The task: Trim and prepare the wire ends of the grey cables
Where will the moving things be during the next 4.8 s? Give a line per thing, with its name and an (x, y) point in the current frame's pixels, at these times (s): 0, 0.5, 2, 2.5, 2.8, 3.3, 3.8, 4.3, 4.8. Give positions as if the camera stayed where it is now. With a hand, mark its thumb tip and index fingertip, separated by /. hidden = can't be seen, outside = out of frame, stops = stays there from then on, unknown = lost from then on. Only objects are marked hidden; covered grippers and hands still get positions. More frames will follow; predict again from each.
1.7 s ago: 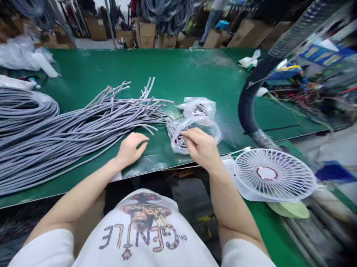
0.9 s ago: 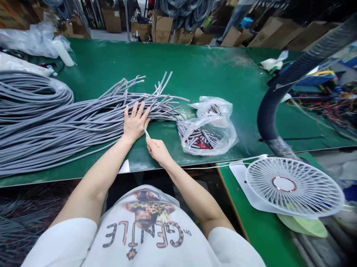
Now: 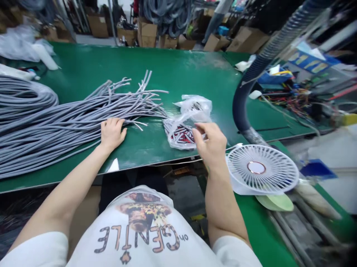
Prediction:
bundle of loose grey cables: (81, 126) (65, 127) (75, 118) (68, 120) (65, 119) (71, 124) (87, 111) (86, 6) (71, 23)
left hand: (126, 128)/(125, 120) (124, 129)/(116, 126) (138, 125)/(145, 118) (143, 134)/(143, 128) (135, 144)/(135, 132) (153, 129)/(152, 121) (156, 122)/(155, 119) (161, 75)/(158, 81) (171, 75)/(160, 85)
right hand: (190, 129)/(189, 124) (148, 122)/(144, 123) (166, 114)/(164, 110) (170, 103)/(169, 97) (160, 112)/(160, 113) (156, 140)/(162, 143) (197, 124)/(202, 122) (183, 23)/(180, 27) (165, 31)/(171, 59)

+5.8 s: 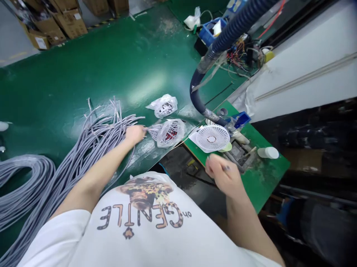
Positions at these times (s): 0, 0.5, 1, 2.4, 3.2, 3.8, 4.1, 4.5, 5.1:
bundle of loose grey cables: (84, 156) (76, 162) (74, 169) (78, 165) (74, 163) (68, 167) (71, 169) (74, 170) (69, 172)
left hand: (149, 132)/(145, 133) (125, 147)/(125, 142) (124, 146)/(123, 137) (134, 155)/(129, 142) (122, 148)/(120, 141) (116, 147)/(114, 142) (120, 148)/(119, 153) (120, 151)/(120, 153) (119, 152)/(120, 154)
right hand: (206, 157)/(207, 172) (146, 136)/(143, 136) (130, 139)/(132, 139) (139, 158)/(145, 161) (141, 133)/(141, 133) (117, 150)/(125, 153) (120, 154)/(129, 158) (133, 158)/(141, 165) (120, 164)/(127, 168)

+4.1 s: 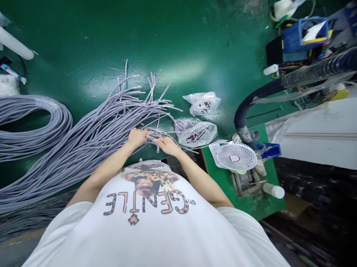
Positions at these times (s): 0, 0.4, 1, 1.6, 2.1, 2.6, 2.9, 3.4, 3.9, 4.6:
left hand: (150, 132)/(145, 135) (148, 134)/(145, 136) (146, 134)/(144, 136) (146, 133)/(145, 135) (148, 132)/(144, 135) (149, 147)/(147, 140) (141, 135)/(144, 133) (151, 130)/(147, 134) (152, 139)/(148, 135) (156, 124)/(157, 120)
right hand: (153, 140)/(161, 147) (173, 153)/(177, 162) (153, 151)/(156, 157) (157, 148)/(161, 156) (194, 148)/(196, 157) (167, 124)/(163, 123) (161, 121)/(163, 120) (162, 156)/(173, 165) (176, 115)/(175, 104) (176, 112)/(173, 109)

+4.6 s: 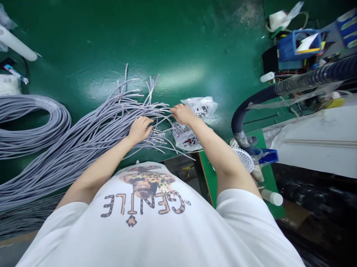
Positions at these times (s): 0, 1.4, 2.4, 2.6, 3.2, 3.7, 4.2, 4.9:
bundle of loose grey cables: (96, 137) (94, 136) (95, 133) (96, 135) (96, 136) (101, 130) (99, 129) (99, 133)
left hand: (152, 126)/(153, 122) (149, 130)/(152, 127) (156, 127)/(152, 130) (155, 131)/(151, 131) (155, 136)/(155, 133) (160, 120)/(156, 121) (156, 122)/(152, 124) (159, 125)/(157, 123)
right hand: (173, 115)/(170, 112) (170, 142)/(174, 152) unknown

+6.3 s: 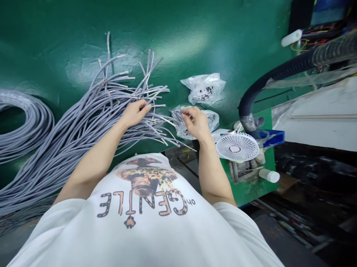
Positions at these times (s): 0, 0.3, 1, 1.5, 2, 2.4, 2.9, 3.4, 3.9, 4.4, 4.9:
bundle of loose grey cables: (84, 130) (84, 131) (89, 127) (84, 135) (76, 137) (74, 133) (67, 131) (75, 130) (74, 130) (76, 127) (77, 125)
left hand: (151, 106)/(147, 112) (148, 109)/(146, 112) (143, 94)/(139, 108) (152, 138)/(155, 132) (135, 124)/(135, 119) (138, 121)/(134, 124) (136, 123)/(134, 125) (133, 119)/(134, 121) (130, 115)/(134, 110) (147, 113)/(141, 123) (143, 113)/(136, 124)
right hand: (184, 114)/(180, 113) (185, 115)/(179, 113) (189, 171)/(199, 182) (199, 117)/(195, 115) (143, 112)/(145, 113) (170, 128)/(179, 128) (154, 164)/(173, 169) (211, 128)/(211, 135) (158, 115)/(162, 116) (169, 116)/(177, 125) (167, 118)/(180, 127)

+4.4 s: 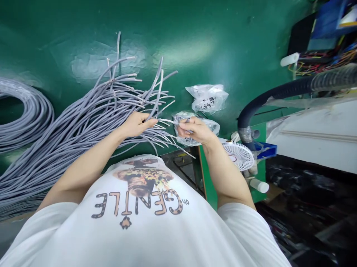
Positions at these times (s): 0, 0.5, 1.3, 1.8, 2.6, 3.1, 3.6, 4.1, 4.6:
bundle of loose grey cables: (84, 128) (86, 126) (90, 125) (84, 127) (76, 136) (81, 130) (82, 132) (79, 130) (77, 129)
left hand: (156, 120)/(148, 128) (153, 120)/(144, 129) (168, 130)/(168, 118) (164, 95)/(160, 96) (164, 120)/(157, 123) (160, 116)/(157, 118) (142, 129)/(142, 119) (140, 128)/(139, 127) (139, 127)/(138, 127)
right hand: (179, 125)/(185, 134) (177, 127)/(188, 137) (210, 137)/(214, 134) (207, 120)/(199, 114) (171, 136)/(177, 141) (187, 173)/(193, 186) (211, 132)/(208, 127) (170, 102)/(171, 103) (156, 73)/(156, 70)

